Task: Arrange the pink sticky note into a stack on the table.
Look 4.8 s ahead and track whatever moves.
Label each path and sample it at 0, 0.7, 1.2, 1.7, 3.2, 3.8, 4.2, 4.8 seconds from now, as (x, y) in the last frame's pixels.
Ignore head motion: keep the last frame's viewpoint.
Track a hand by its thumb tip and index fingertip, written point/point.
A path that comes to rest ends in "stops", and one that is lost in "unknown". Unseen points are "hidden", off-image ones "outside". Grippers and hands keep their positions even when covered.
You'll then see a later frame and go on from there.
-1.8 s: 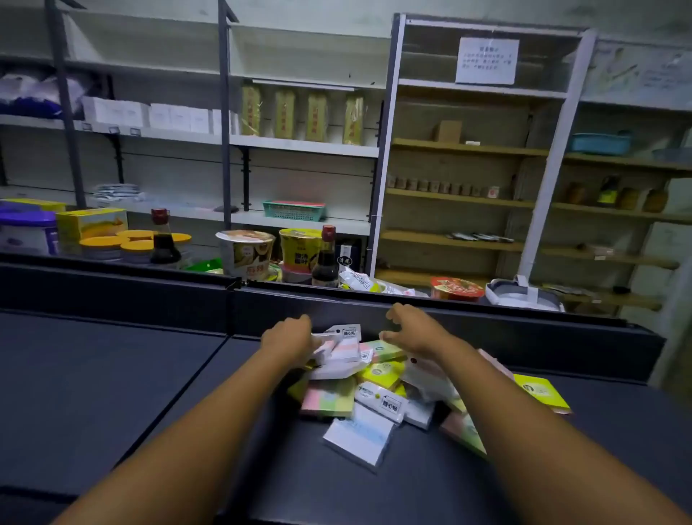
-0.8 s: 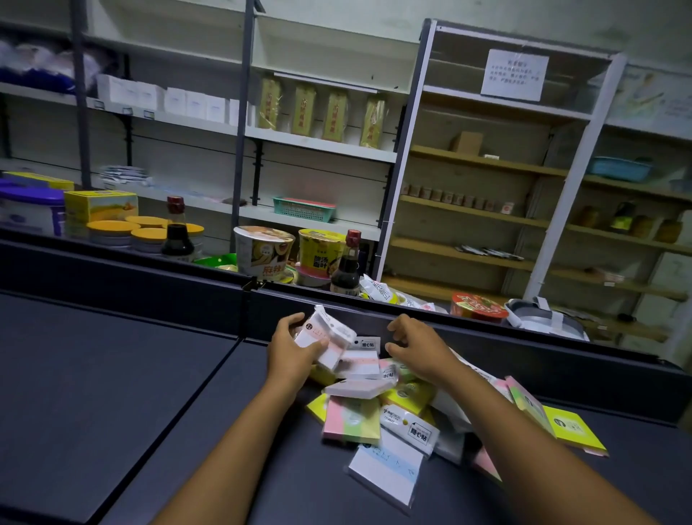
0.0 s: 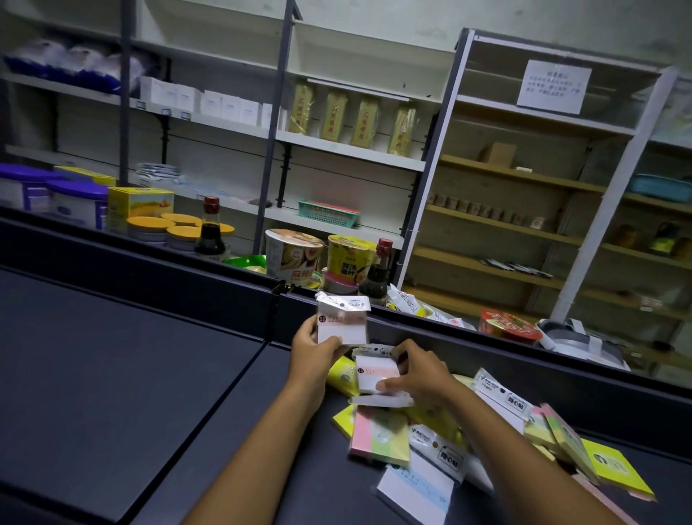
white sticky note pack with pink stripe: (342, 320) (351, 335) (327, 430) outside outside outside outside outside
white sticky note pack with pink stripe: (376, 370) (441, 354) (446, 406) (284, 382) (87, 268) (73, 263) (64, 258) (45, 280)
left hand: (339, 341)/(336, 316) (348, 354)/(326, 324) (319, 460)/(277, 394) outside outside (1, 292)/(14, 282) outside outside
right hand: (373, 386)/(393, 358) (466, 365)/(469, 354) (484, 463)/(497, 421) (287, 452)/(315, 401) (53, 284)/(44, 260) (35, 277)/(29, 254) (27, 265)/(29, 247) (13, 275)/(19, 270)

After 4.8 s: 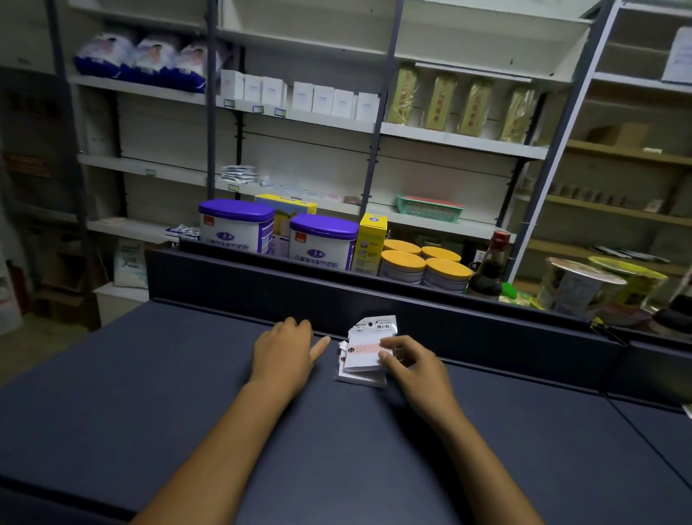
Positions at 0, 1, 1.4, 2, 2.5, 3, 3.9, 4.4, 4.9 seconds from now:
left hand: (326, 331)/(306, 332) (473, 374)/(452, 351) outside outside outside outside outside outside outside
right hand: (382, 351)/(380, 344) (542, 425)/(547, 398) outside outside outside outside outside outside outside

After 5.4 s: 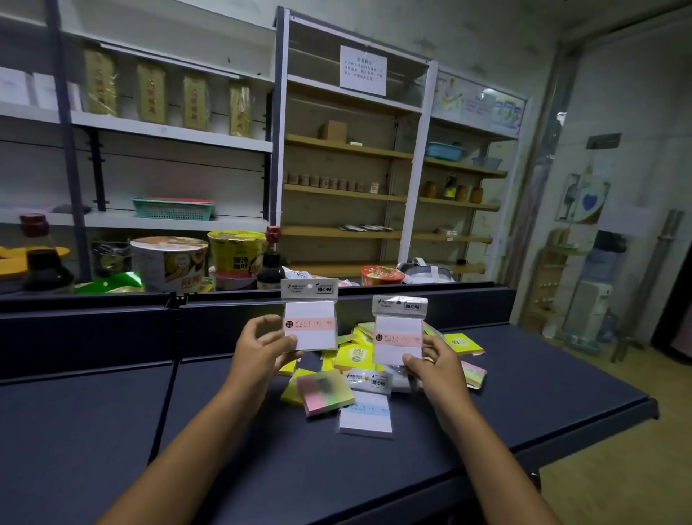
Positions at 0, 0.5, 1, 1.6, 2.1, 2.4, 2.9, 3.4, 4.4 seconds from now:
white sticky note pack with pink stripe: (310, 316) (139, 326) outside hidden outside outside outside outside outside
white sticky note pack with pink stripe: (398, 331) (298, 329) (61, 331) outside outside outside outside outside outside
left hand: (295, 338)/(283, 321) (149, 349)/(150, 329) outside outside outside outside outside outside outside
right hand: (406, 358)/(408, 340) (311, 364)/(326, 331) (101, 369)/(136, 315) outside outside outside outside outside outside

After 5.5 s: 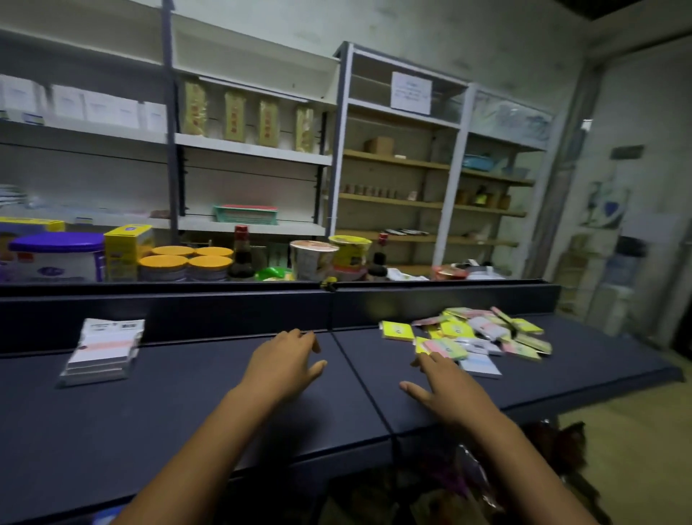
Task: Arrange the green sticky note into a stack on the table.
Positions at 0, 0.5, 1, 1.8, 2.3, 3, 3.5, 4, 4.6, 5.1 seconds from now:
pink, green and yellow striped sticky note pad: (429, 322) (429, 322) (429, 322) (437, 318) (442, 302) (447, 287) (449, 286) (461, 282) (450, 312) (406, 334)
pink, green and yellow striped sticky note pad: (463, 313) (463, 313) (463, 313) (463, 313) (463, 313) (462, 313) (459, 309) (480, 305) (492, 328) (448, 333)
left hand: (328, 355)/(319, 341) (453, 368)/(441, 354) (452, 329)/(444, 323) (437, 308)/(429, 317) (442, 308)/(442, 300) (444, 294)/(442, 288) (442, 293)/(441, 288) (452, 290)/(452, 284) (437, 324)/(438, 316) (385, 351)/(385, 341)
right hand: (399, 379)/(410, 359) (517, 392)/(524, 378) (506, 348)/(512, 340) (492, 311)/(490, 304) (485, 307)/(483, 301) (467, 309)/(480, 312) (469, 306)/(471, 300) (493, 308)/(501, 289) (505, 334)/(514, 331) (463, 347)/(478, 330)

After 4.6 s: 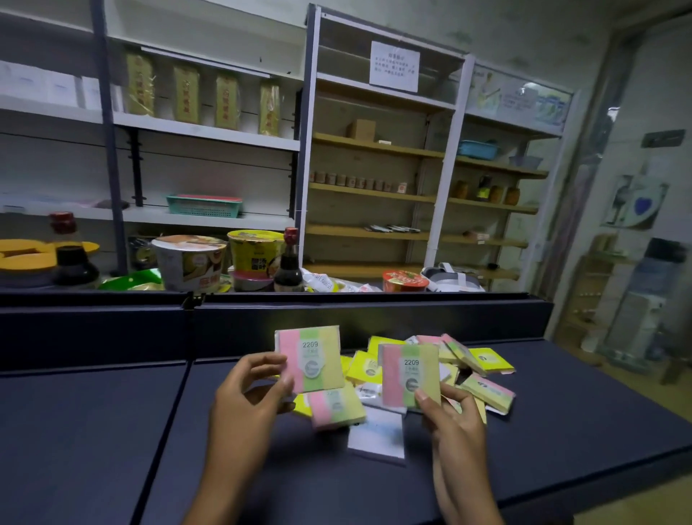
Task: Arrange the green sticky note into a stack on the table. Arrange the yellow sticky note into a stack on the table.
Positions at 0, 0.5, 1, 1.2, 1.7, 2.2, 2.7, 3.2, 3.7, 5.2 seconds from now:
pink, green and yellow striped sticky note pad: (309, 358) (146, 424) outside outside outside outside outside outside outside hidden
pink, green and yellow striped sticky note pad: (410, 376) (318, 391) (141, 422) (58, 411) outside outside outside outside outside outside
left hand: (289, 377)/(287, 365) (122, 444)/(117, 429) outside outside outside outside outside outside outside (343, 416)/(338, 393)
right hand: (415, 393)/(432, 388) (320, 422)/(349, 394) (148, 452)/(169, 402) (72, 437)/(87, 387) outside outside outside outside outside (417, 448)/(433, 414)

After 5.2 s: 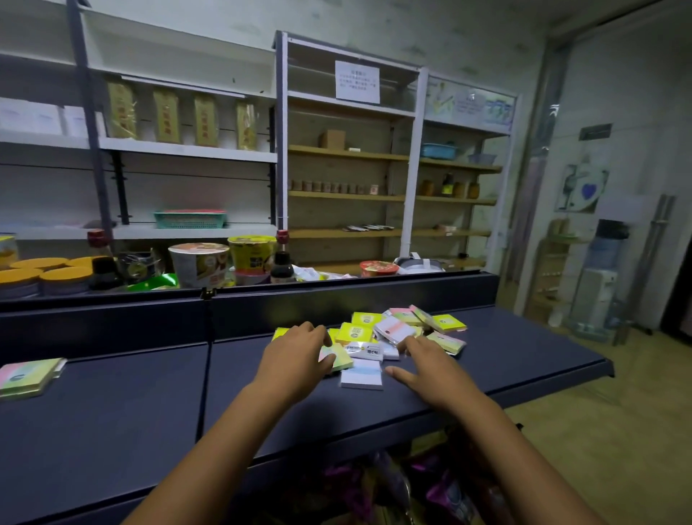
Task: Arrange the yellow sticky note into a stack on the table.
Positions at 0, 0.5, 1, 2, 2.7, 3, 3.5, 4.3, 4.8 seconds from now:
yellow sticky note pad: (355, 333) (355, 333) (359, 332) (353, 297) (363, 296) (343, 300) (247, 309) outside outside
white sticky note pack with pink stripe: (395, 330) (395, 330) (395, 330) (393, 330) (413, 320) (407, 309) (331, 304) (121, 338) (92, 310)
left hand: (336, 347)/(331, 335) (350, 327)/(345, 320) (353, 329)/(341, 322) (346, 303)/(342, 295) (357, 302)/(350, 296) (336, 309)/(329, 301) (234, 322)/(231, 309) outside outside
right hand: (387, 365)/(398, 346) (391, 338)/(399, 324) (398, 328)/(402, 317) (394, 336)/(405, 322) (422, 327)/(424, 318) (418, 326)/(419, 315) (341, 321)/(346, 311) (134, 364)/(142, 350) (98, 334)/(113, 320)

